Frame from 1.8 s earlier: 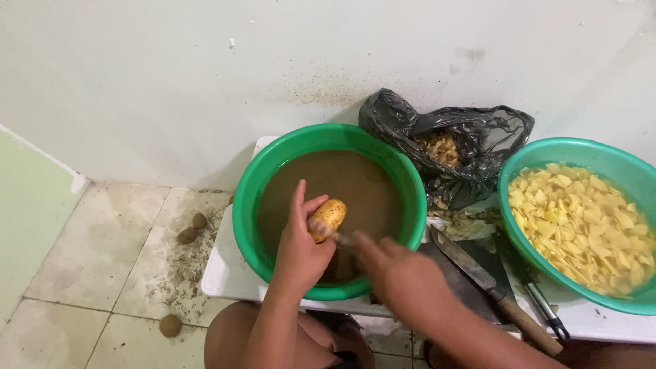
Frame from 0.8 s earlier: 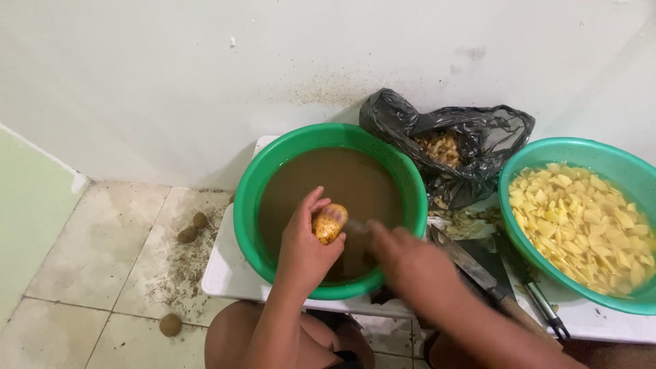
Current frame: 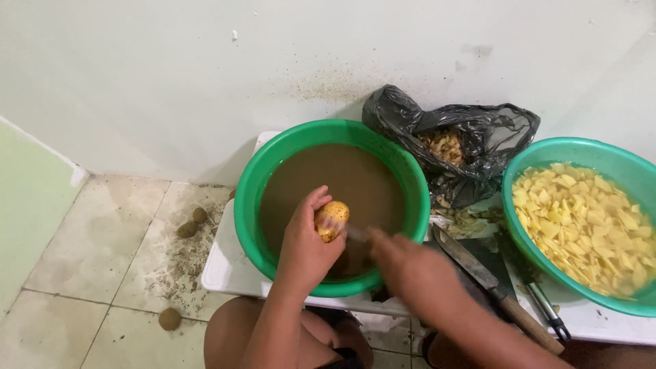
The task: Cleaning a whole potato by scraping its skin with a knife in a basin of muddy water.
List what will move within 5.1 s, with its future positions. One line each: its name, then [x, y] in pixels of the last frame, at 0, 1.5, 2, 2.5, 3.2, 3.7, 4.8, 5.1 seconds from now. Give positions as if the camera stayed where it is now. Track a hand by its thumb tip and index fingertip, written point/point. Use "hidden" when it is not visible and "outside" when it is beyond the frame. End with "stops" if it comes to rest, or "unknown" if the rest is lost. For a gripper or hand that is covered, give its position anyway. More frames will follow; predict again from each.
whole yellow potato: [331, 219] [333, 213] [333, 211] [329, 214] [327, 213] [326, 215] [312, 222] [318, 226]
red and white toothbrush: [363, 235] [377, 213] [354, 240] [372, 214] [355, 235] [370, 215] [344, 228] [350, 213]
left hand: [344, 234]/[326, 188] [339, 231]/[333, 193] [331, 235]/[329, 188] [334, 231]/[329, 187] [338, 228]/[324, 201] [342, 227]/[322, 199] [296, 200]/[318, 194] [301, 198]/[322, 198]
right hand: [376, 256]/[372, 231] [382, 238]/[381, 214] [368, 255]/[363, 229] [380, 238]/[378, 219] [368, 252]/[366, 226] [380, 236]/[377, 212] [357, 254]/[353, 229] [361, 238]/[361, 212]

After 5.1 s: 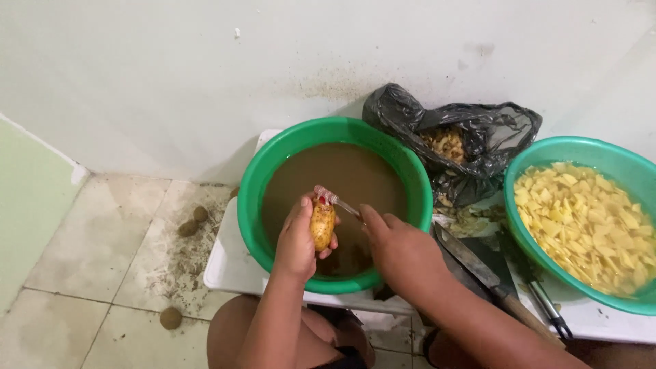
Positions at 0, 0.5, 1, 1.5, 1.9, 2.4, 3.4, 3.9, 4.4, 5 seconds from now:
whole yellow potato: [322, 224] [315, 225] [314, 222] [316, 213] [316, 211] [307, 205] [327, 207] [338, 214] stops
red and white toothbrush: [354, 212] [348, 213] [348, 211] [414, 200] [445, 188] [428, 178] [428, 212] [357, 245] [386, 212] [374, 228]
left hand: [305, 197]/[327, 197] [299, 197]/[324, 201] [296, 197]/[324, 205] [332, 206]/[319, 199] [334, 209]/[315, 197] [322, 201]/[307, 191] [342, 225]/[323, 188] [354, 228]/[341, 198] stops
right hand: [366, 237]/[365, 211] [361, 237]/[359, 208] [357, 236]/[355, 211] [427, 219]/[425, 214] [455, 208]/[455, 199] [438, 192]/[433, 180] [448, 225]/[446, 223] [382, 256]/[382, 247] [396, 236]/[396, 220] [389, 253]/[383, 235]

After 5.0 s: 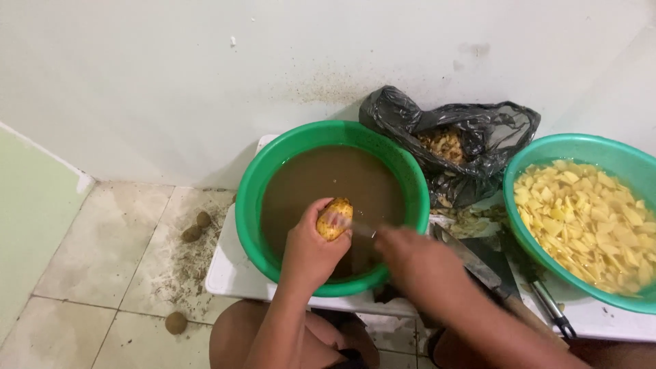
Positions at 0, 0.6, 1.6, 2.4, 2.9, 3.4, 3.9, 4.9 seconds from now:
red and white toothbrush: [369, 232] [363, 249] [373, 239] [382, 213] [381, 214] [375, 216] [371, 224] [362, 234]
right hand: [385, 256]/[379, 239] [381, 263]/[379, 242] [387, 253]/[398, 251] [391, 231]/[394, 217] [388, 238]/[394, 231] [384, 234]/[387, 220] [378, 245]/[381, 231] [371, 251]/[376, 237]

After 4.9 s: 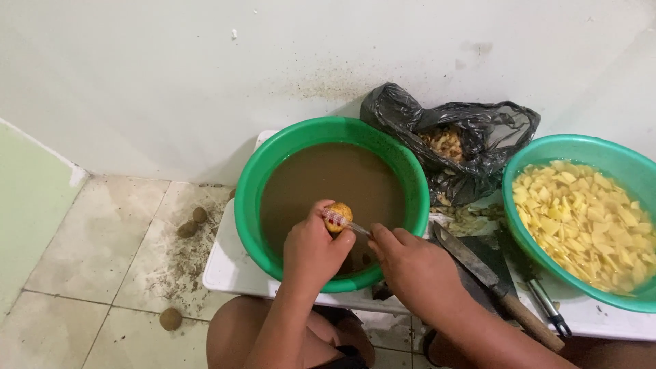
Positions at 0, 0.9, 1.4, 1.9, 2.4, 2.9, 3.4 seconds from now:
whole yellow potato: [337, 217] [332, 214] [326, 210] [318, 208] [301, 212] stops
red and white toothbrush: [364, 232] [376, 212] [390, 196] [429, 183] [433, 190] stops
left hand: [344, 232]/[332, 208] [346, 226]/[329, 208] [343, 226]/[321, 201] [328, 218]/[309, 192] [312, 220]/[292, 198] [309, 222]/[291, 202] [308, 226]/[291, 205]
right hand: [373, 249]/[377, 235] [383, 233]/[388, 225] [399, 216]/[399, 205] [435, 195]/[436, 189] [442, 211]/[438, 188] [509, 278]/[501, 253] [500, 321]/[496, 292]

